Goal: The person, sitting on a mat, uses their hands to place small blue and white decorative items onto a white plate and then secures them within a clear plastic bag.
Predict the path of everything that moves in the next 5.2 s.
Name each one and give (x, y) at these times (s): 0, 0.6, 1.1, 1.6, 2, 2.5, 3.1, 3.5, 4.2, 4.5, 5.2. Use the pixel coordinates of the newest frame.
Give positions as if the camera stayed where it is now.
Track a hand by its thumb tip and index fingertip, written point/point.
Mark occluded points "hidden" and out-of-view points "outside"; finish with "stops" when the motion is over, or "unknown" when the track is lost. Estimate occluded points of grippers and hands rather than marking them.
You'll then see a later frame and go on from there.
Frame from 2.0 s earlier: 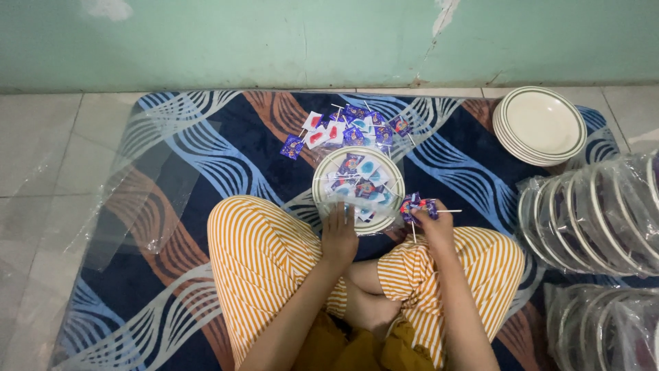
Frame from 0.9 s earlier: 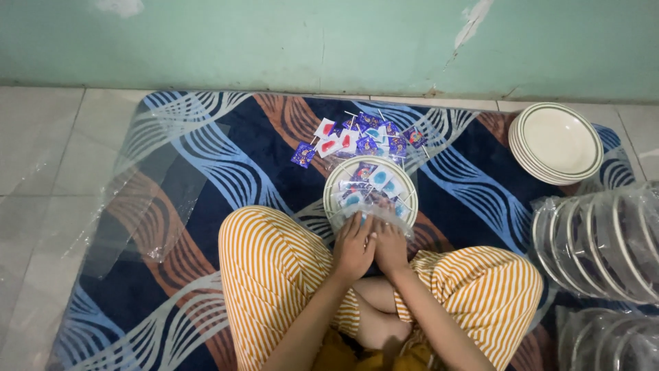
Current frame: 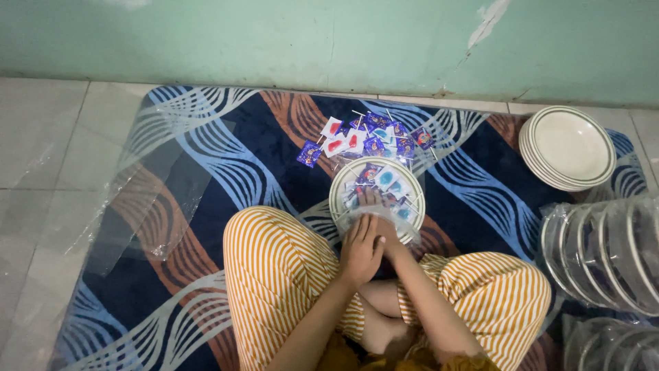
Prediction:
bunch of blue, white and purple lollipops: (386, 134) (386, 134) (386, 134) (383, 135) (397, 139) (462, 126) (409, 229) (397, 232) hidden hidden hidden
left hand: (383, 239)/(376, 215) (388, 240)/(386, 233) (387, 259)/(383, 243) (386, 249)/(383, 240) (385, 247)/(382, 242) (385, 252)/(384, 243) (400, 248)/(392, 231) (387, 245)/(381, 237) (371, 244)/(367, 231) (367, 240)/(371, 228) (372, 255)/(374, 231)
right hand: (356, 216)/(358, 193) (387, 260)/(378, 262) (402, 149)/(392, 146) (381, 150)/(383, 122) (395, 139)/(393, 128) (464, 128)/(466, 121) (412, 233)/(415, 222) (400, 236)/(405, 227) (407, 252)/(407, 242) (389, 250)/(385, 238) (386, 239)/(385, 235)

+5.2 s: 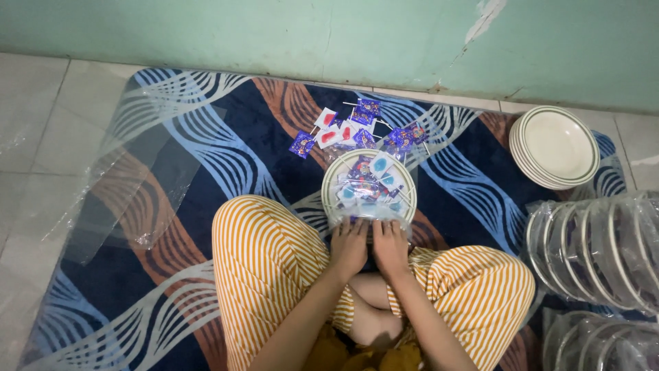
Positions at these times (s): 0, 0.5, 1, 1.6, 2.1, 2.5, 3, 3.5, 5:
small bunch of purple and white lollipops: (416, 133) (416, 133) (416, 133) (412, 127) (437, 128) (379, 153) (388, 144) (425, 194) (373, 229)
left hand: (364, 245)/(366, 222) (363, 244)/(358, 219) (366, 249)/(363, 224) (368, 268)/(365, 240) (362, 274)/(364, 242) (366, 265)/(364, 243) (367, 266)/(365, 238) (379, 245)/(374, 228) (377, 249)/(365, 218)
right hand: (379, 229)/(377, 226) (372, 237)/(374, 221) (368, 244)/(367, 246) (402, 132)/(419, 125) (434, 132)/(445, 130) (374, 158)/(378, 158) (386, 144)/(386, 148) (432, 194)/(431, 188) (376, 246)/(372, 233)

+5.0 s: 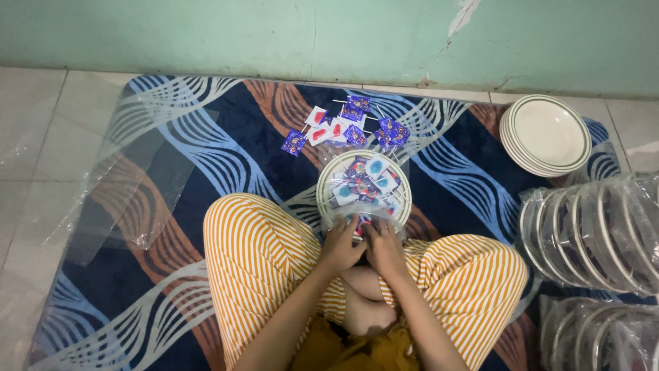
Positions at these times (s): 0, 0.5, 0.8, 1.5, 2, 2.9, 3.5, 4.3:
bunch of red, white and purple lollipops: (391, 133) (391, 133) (391, 133) (384, 131) (452, 146) (410, 226) (413, 225) (365, 224)
left hand: (367, 243)/(356, 213) (374, 254)/(351, 220) (367, 255)/(362, 228) (369, 238)/(363, 247) (367, 242)/(368, 229) (336, 229)/(342, 219) (360, 232)/(358, 227) (356, 221)/(350, 230)
right hand: (367, 240)/(363, 227) (370, 251)/(362, 234) (400, 172)/(394, 177) (384, 128)/(383, 118) (452, 146)/(462, 135) (408, 220)/(416, 211) (414, 218)/(421, 211) (375, 237)/(371, 226)

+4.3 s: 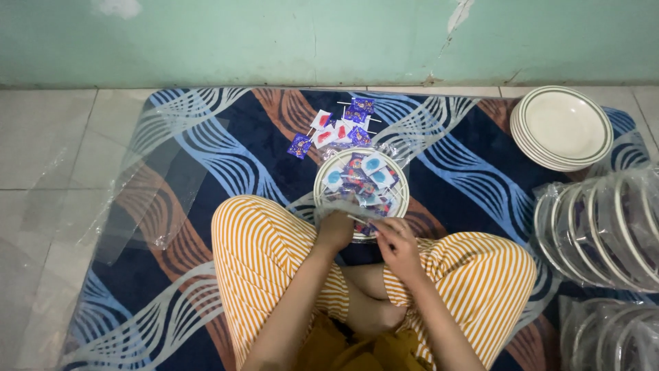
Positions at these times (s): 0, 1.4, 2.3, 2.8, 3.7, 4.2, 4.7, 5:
pair of blue and purple lollipops: (358, 136) (358, 136) (358, 136) (358, 136) (373, 122) (376, 124) (379, 125) (427, 118)
left hand: (359, 218)/(354, 227) (361, 202)/(365, 217) (377, 242)/(362, 220) (325, 169)/(328, 161) (311, 163)/(316, 153) (308, 145)/(306, 140) stops
right hand: (375, 232)/(371, 221) (358, 224)/(358, 217) (374, 241)/(366, 222) (395, 161)/(389, 155) (375, 125)/(378, 118) (379, 119)/(387, 123) (385, 124)/(386, 124) (439, 121)/(443, 119)

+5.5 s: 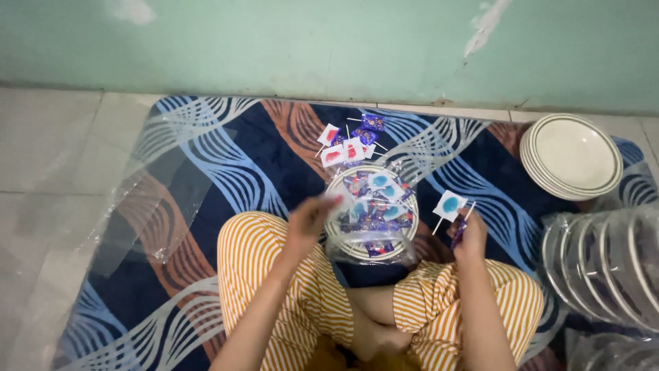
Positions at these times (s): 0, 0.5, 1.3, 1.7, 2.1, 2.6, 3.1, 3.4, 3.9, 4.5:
red lollipop in purple and white wrapper: (337, 200) (366, 251) hidden hidden hidden hidden hidden hidden hidden hidden
left hand: (326, 210)/(335, 204) (367, 253)/(364, 238) (352, 230)/(358, 228) (362, 230)/(360, 231) (349, 231)/(362, 236) (344, 227)/(360, 226) (355, 233)/(362, 234) (335, 220)/(335, 223) (341, 200)/(330, 191) (352, 205)/(347, 188)
right hand: (458, 208)/(462, 214) (460, 216)/(460, 218) (368, 254)/(364, 249) (383, 254)/(380, 246) (371, 254)/(368, 242) (348, 254)/(350, 239) (352, 245)/(356, 233) (352, 268)/(348, 266) (370, 160)/(382, 155) (370, 160)/(376, 157)

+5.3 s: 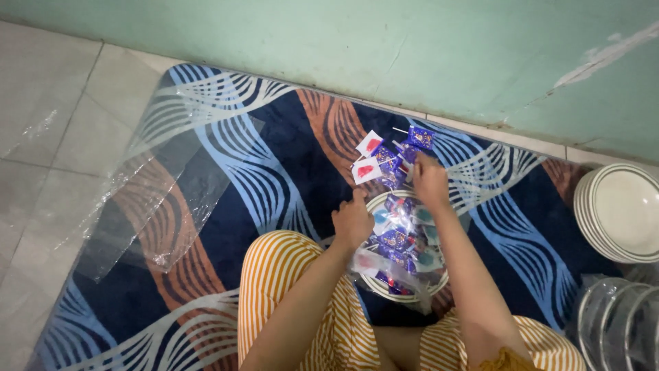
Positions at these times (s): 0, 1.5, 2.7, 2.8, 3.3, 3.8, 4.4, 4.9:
clear plastic bag of lollipops: (397, 244) (410, 255) (410, 250) stops
red and white wrapped lollipop: (366, 171) (369, 241) hidden hidden hidden hidden hidden hidden
purple and white wrapped lollipop: (409, 157) (423, 285) (433, 315) (428, 315) hidden hidden hidden hidden
left hand: (369, 215)/(363, 200) (380, 252)/(384, 242) (381, 277)/(378, 279) (376, 282)/(377, 276) (380, 281)/(380, 274) (394, 304)/(387, 288) (403, 322)/(401, 307) (367, 202)/(364, 197)
right hand: (415, 164)/(412, 156) (440, 289)/(437, 279) (448, 328)/(451, 322) (438, 329)/(442, 325) (399, 318)/(393, 308) (397, 314)/(415, 299) (464, 310)/(458, 299) (464, 218)/(458, 215)

